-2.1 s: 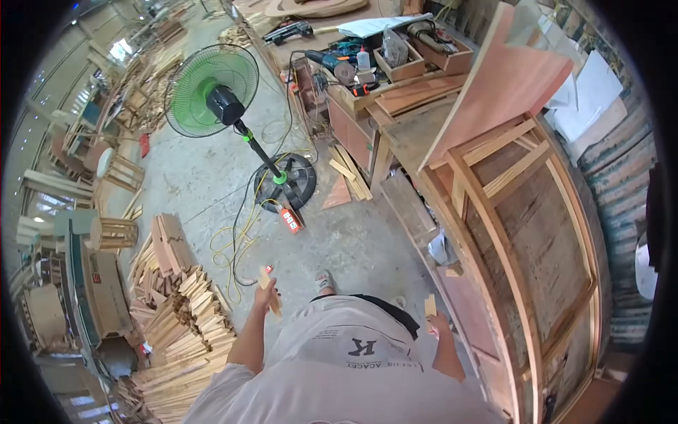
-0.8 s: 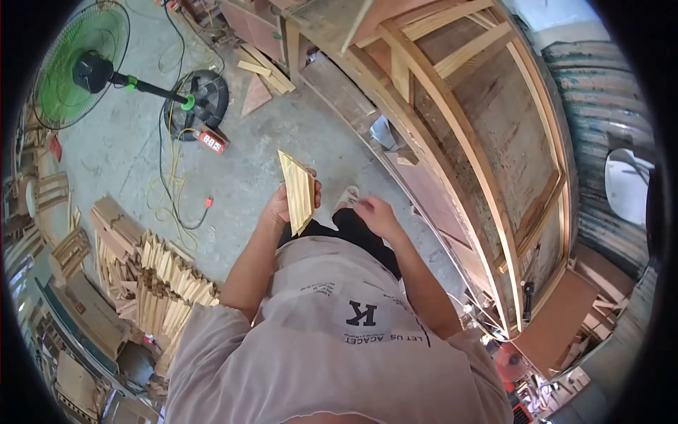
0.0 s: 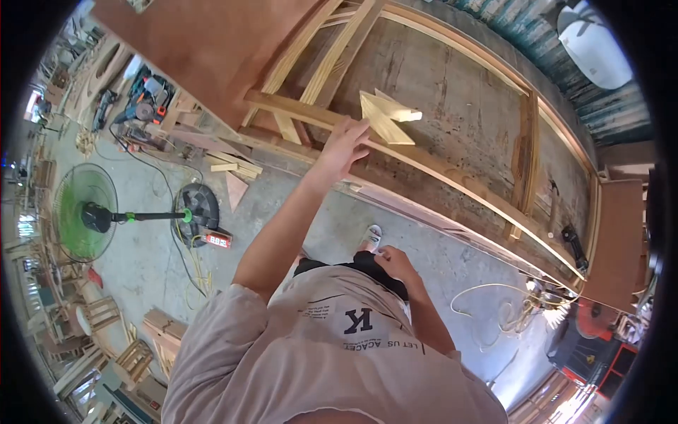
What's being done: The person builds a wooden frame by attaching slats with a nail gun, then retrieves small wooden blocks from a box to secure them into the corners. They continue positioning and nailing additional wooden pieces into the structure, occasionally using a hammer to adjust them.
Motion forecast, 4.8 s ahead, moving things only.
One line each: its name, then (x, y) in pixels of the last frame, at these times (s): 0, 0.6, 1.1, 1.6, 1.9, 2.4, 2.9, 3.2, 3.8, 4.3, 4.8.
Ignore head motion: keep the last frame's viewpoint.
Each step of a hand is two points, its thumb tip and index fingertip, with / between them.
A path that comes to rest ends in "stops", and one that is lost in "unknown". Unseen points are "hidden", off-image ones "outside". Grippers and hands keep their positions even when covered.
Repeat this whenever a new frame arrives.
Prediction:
black pneumatic nail gun: (573, 246) (573, 246) (573, 246) (573, 246) (577, 236) (583, 232) (556, 253) (516, 281) (491, 299) (498, 237) (468, 154)
small trapezoid wooden block: (394, 108) (391, 64) stops
small trapezoid wooden block: (382, 124) (395, 129) stops
large wooden frame with plywood ends: (445, 117) (445, 117) (445, 117) (445, 117) (445, 117) (445, 117) (445, 117) (467, 144) (458, 139) (458, 139) (441, 138)
left hand: (359, 124)/(362, 125) (344, 252)/(330, 259) (389, 246)/(382, 247) (466, 251)/(454, 255) (486, 251)/(474, 260) (455, 171)/(447, 171) (414, 139)/(388, 143) (409, 151)/(391, 156) (324, 204)/(318, 205) (261, 179)/(264, 181) (304, 106)/(293, 111)
right hand: (375, 258)/(378, 253) (405, 271)/(412, 282) (456, 281)/(452, 290) (568, 245)/(566, 242) (576, 225)/(574, 224) (591, 220)/(588, 225) (560, 250)/(561, 254) (514, 284)/(517, 288) (489, 300)/(490, 303) (513, 222)/(507, 231) (470, 136)/(469, 145)

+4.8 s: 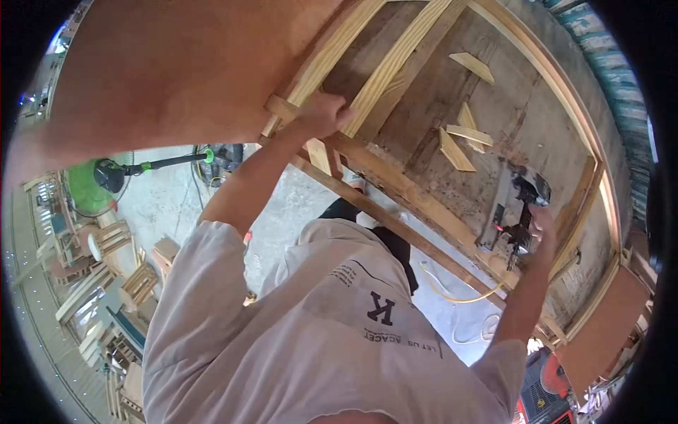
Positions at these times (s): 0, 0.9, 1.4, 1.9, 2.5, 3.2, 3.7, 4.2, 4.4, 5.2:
large wooden frame with plywood ends: (498, 170) (474, 161) (487, 160) (481, 164) (504, 171) (499, 182) (494, 165) (485, 174) (485, 176) (498, 154)
left hand: (354, 110)/(338, 109) (349, 114)/(336, 116) (356, 112)/(352, 109) (426, 168)/(421, 161) (437, 168)/(432, 164) (430, 175)/(417, 175) (426, 177)/(412, 173) (440, 171)/(423, 176) (438, 171)/(426, 175) (442, 163)/(431, 163)
right hand: (529, 196)/(524, 204) (440, 199)/(442, 205) (446, 198)/(449, 208) (453, 199)/(454, 208) (450, 205)/(448, 213) (520, 252)/(515, 261) (513, 252)/(508, 254) stops

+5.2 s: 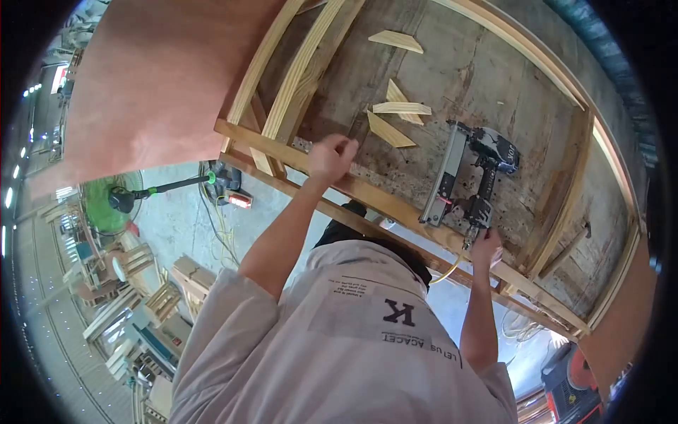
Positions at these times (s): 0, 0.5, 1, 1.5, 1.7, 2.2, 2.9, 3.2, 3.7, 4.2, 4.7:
small trapezoid wooden block: (396, 40) (396, 40) (396, 40) (396, 40) (396, 40) (410, 9) outside stops
left hand: (353, 140)/(346, 143) (133, 309)/(129, 292) (80, 217)/(78, 203) (93, 104)/(92, 94) (124, 39)/(122, 29) outside outside outside stops
right hand: (482, 230)/(483, 233) (483, 228)/(485, 231) (486, 229)/(484, 229) (529, 177)/(524, 178) (449, 77)/(441, 88) outside/(409, 5) outside stops

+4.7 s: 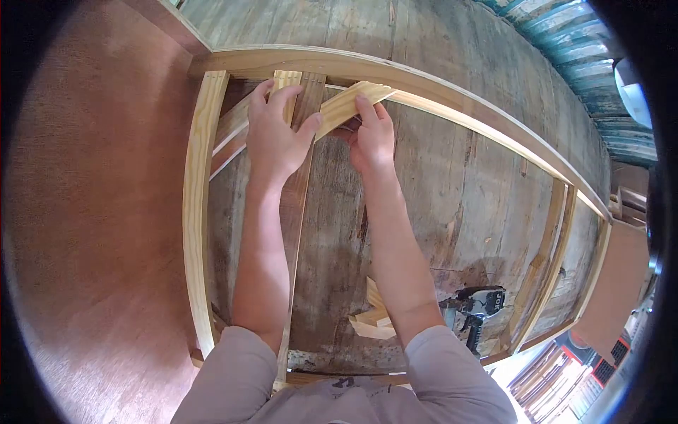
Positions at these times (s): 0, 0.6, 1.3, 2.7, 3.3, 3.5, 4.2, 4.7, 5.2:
black pneumatic nail gun: (474, 312) (474, 312) (474, 312) (465, 195) (449, 177) (450, 183) (452, 200) (409, 226) (388, 219)
left hand: (316, 118)/(296, 90) (336, 122)/(305, 68) (354, 113)/(355, 49) (361, 113)/(352, 51) (364, 120)/(357, 58) (365, 121)/(361, 59) (360, 119)/(360, 61) (354, 92)/(347, 50) (355, 62)/(345, 52)
right hand: (360, 96)/(351, 94) (359, 93)/(353, 93) (484, 211)/(472, 207) (477, 229)/(469, 195) (464, 201)/(458, 178) (463, 210)/(453, 179) (468, 235)/(462, 203) (436, 229)/(411, 226) (421, 215)/(394, 211)

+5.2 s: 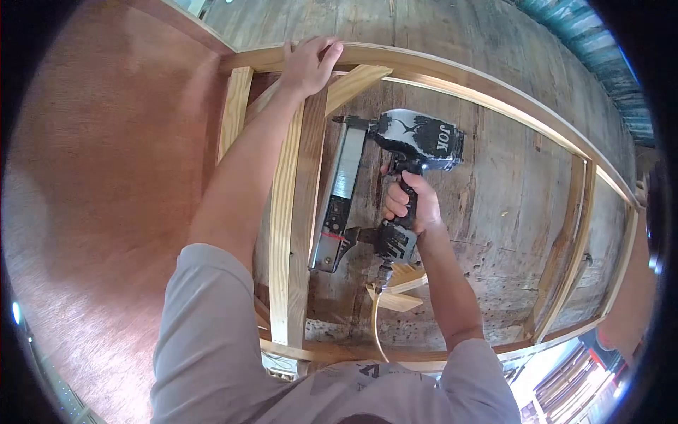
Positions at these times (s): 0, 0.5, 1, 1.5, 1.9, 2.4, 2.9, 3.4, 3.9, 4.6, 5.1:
black pneumatic nail gun: (385, 180) (386, 178) (388, 181) (387, 181) (388, 183) (419, 145) (344, 62) (339, 64) (327, 67) (322, 90) (306, 58)
left hand: (340, 48)/(336, 42) (321, 39)/(326, 36) (326, 39)/(327, 38) (325, 41)/(326, 40) (319, 43)/(322, 44) (303, 100)/(328, 116) (312, 103)/(348, 102) unknown
right hand: (408, 171)/(385, 169) (411, 174)/(384, 167) (413, 178)/(383, 167) (413, 178)/(382, 165) (413, 183)/(390, 172) (406, 194)/(412, 172) (352, 54)/(346, 56) (338, 49)/(337, 53) (337, 49)/(332, 54) (317, 102)/(333, 84) (318, 84)/(314, 79)

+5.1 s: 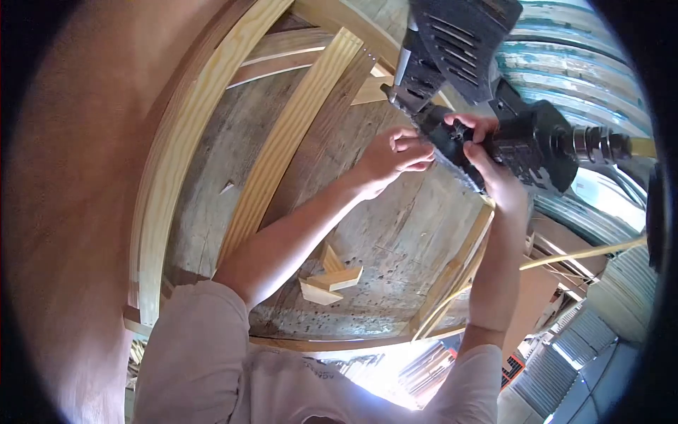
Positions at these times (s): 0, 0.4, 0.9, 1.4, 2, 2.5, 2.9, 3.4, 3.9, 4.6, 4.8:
black pneumatic nail gun: (475, 111) (450, 91) (464, 97) (476, 114) outside (413, 346) (409, 330) stops
small trapezoid wooden block: (337, 279) (337, 279) (337, 279) (337, 279) (337, 279) (322, 238) (292, 267) (307, 276) (260, 265) (243, 280) (243, 279)
left hand: (429, 149)/(426, 140) (429, 142)/(435, 131) (431, 150)/(432, 139) (431, 168)/(435, 151) (372, 242)/(370, 224) (328, 303)/(336, 289) (330, 347)/(318, 334) (319, 375)/(318, 355) (262, 336)/(265, 322) (246, 340)/(252, 333) (244, 338)/(249, 330)
right hand: (465, 146)/(466, 138) (451, 129)/(445, 105) (464, 141)/(458, 113) (479, 166)/(492, 160) outside (424, 350)/(425, 344) (416, 343)/(411, 337) (345, 377)/(336, 370) (279, 347)/(279, 328) (272, 359)/(269, 346) (272, 359)/(272, 345)

